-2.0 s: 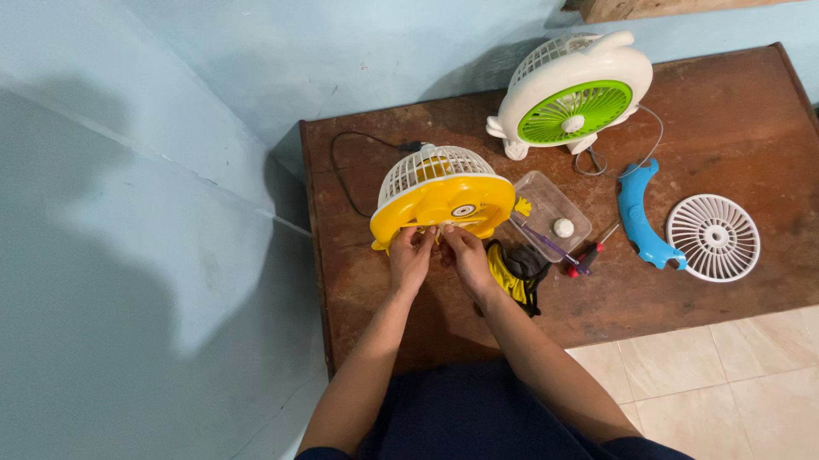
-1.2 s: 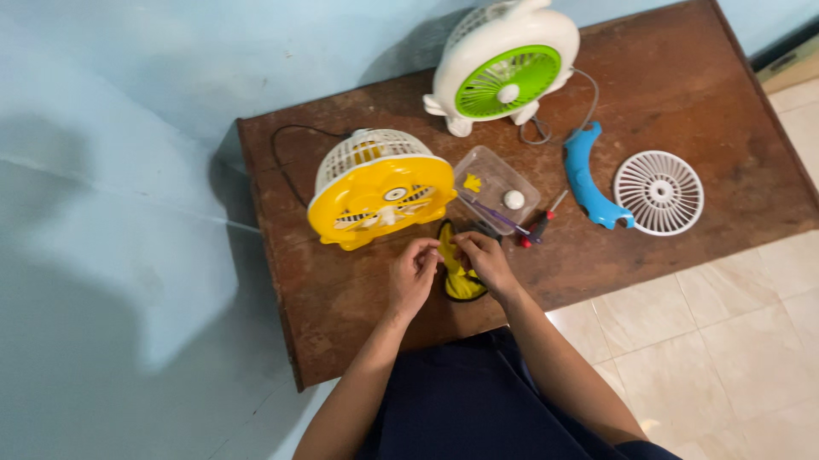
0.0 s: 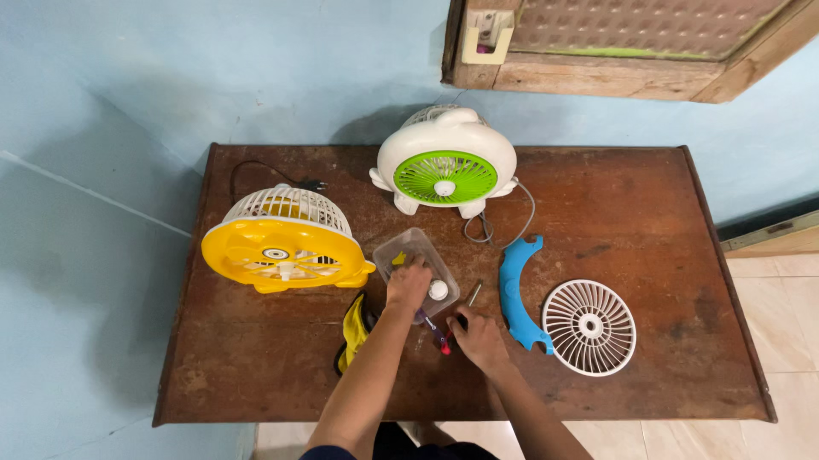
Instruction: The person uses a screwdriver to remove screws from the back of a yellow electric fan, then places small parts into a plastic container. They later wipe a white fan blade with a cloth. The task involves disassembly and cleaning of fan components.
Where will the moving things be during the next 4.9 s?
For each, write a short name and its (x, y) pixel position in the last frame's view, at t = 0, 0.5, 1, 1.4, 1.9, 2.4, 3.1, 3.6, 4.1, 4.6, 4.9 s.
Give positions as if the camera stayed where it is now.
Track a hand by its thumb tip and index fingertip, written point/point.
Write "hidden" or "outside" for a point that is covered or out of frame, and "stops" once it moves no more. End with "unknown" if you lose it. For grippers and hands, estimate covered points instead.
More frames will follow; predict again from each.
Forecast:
red and black screwdriver: (462, 318) (469, 313) (479, 318) (434, 318) (419, 356) (380, 357) (297, 338) (307, 331) (301, 326) stops
yellow fan with white grille: (284, 239) (284, 239) (284, 239) (284, 239) (284, 239) (284, 239) (291, 237) (305, 239) stops
left hand: (419, 278)/(421, 277) (421, 281)/(424, 278) (426, 281)/(426, 272) (384, 270)/(382, 258) (362, 308)/(361, 298) (329, 320)/(328, 307) (260, 285)/(265, 284) (269, 282)/(282, 278) (281, 277)/(293, 275) stops
right hand: (450, 319)/(457, 311) (463, 312)/(467, 308) (477, 329)/(488, 292) (432, 338)/(431, 304) (415, 373)/(411, 340) (380, 374)/(379, 344) (289, 340)/(292, 334) (301, 332)/(302, 320) (293, 328)/(294, 319) stops

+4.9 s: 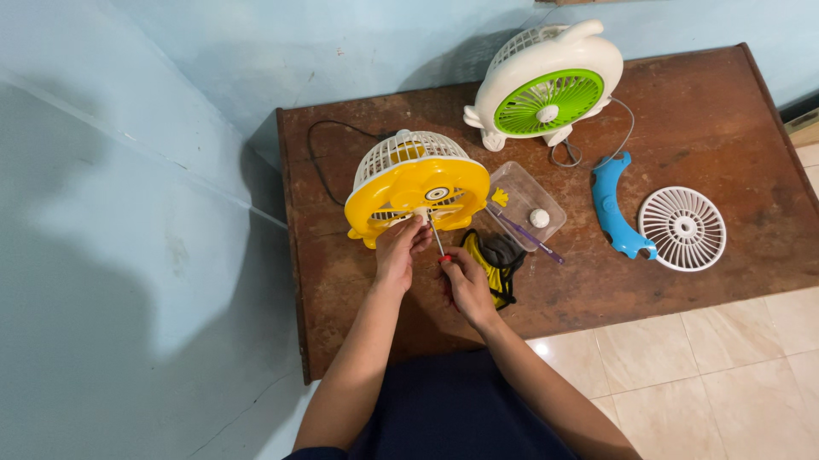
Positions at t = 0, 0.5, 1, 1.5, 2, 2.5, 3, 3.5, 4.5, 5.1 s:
red and black screwdriver: (445, 259) (446, 262) (447, 259) (453, 254) (456, 252) (461, 253) (461, 256) (450, 264) stops
left hand: (418, 218)/(422, 216) (415, 217)/(421, 216) (420, 218)/(425, 217) (425, 221)/(414, 219) (441, 229)/(404, 200) (438, 222)/(416, 207) (434, 226)/(415, 205) stops
right hand: (446, 261)/(438, 254) (450, 256)/(439, 248) (442, 267)/(447, 259) (451, 258)/(458, 246) (450, 257)/(460, 248) (454, 258)/(460, 251) (466, 251)/(452, 258) (457, 257)/(448, 267) (453, 256)/(453, 256) (461, 252)/(445, 264)

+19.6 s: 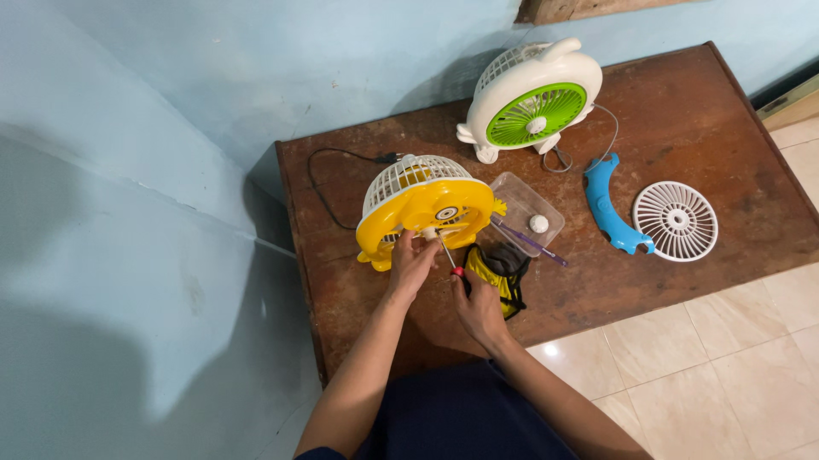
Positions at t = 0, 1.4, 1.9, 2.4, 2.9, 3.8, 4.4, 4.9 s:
left hand: (439, 241)/(432, 225) (440, 239)/(430, 227) (445, 237)/(442, 231) (442, 240)/(439, 232) (442, 242)/(440, 235) (425, 231)/(436, 236) stops
right hand: (453, 277)/(458, 278) (460, 272)/(444, 282) (453, 276)/(451, 256) (454, 276)/(449, 256) (461, 277)/(455, 262) stops

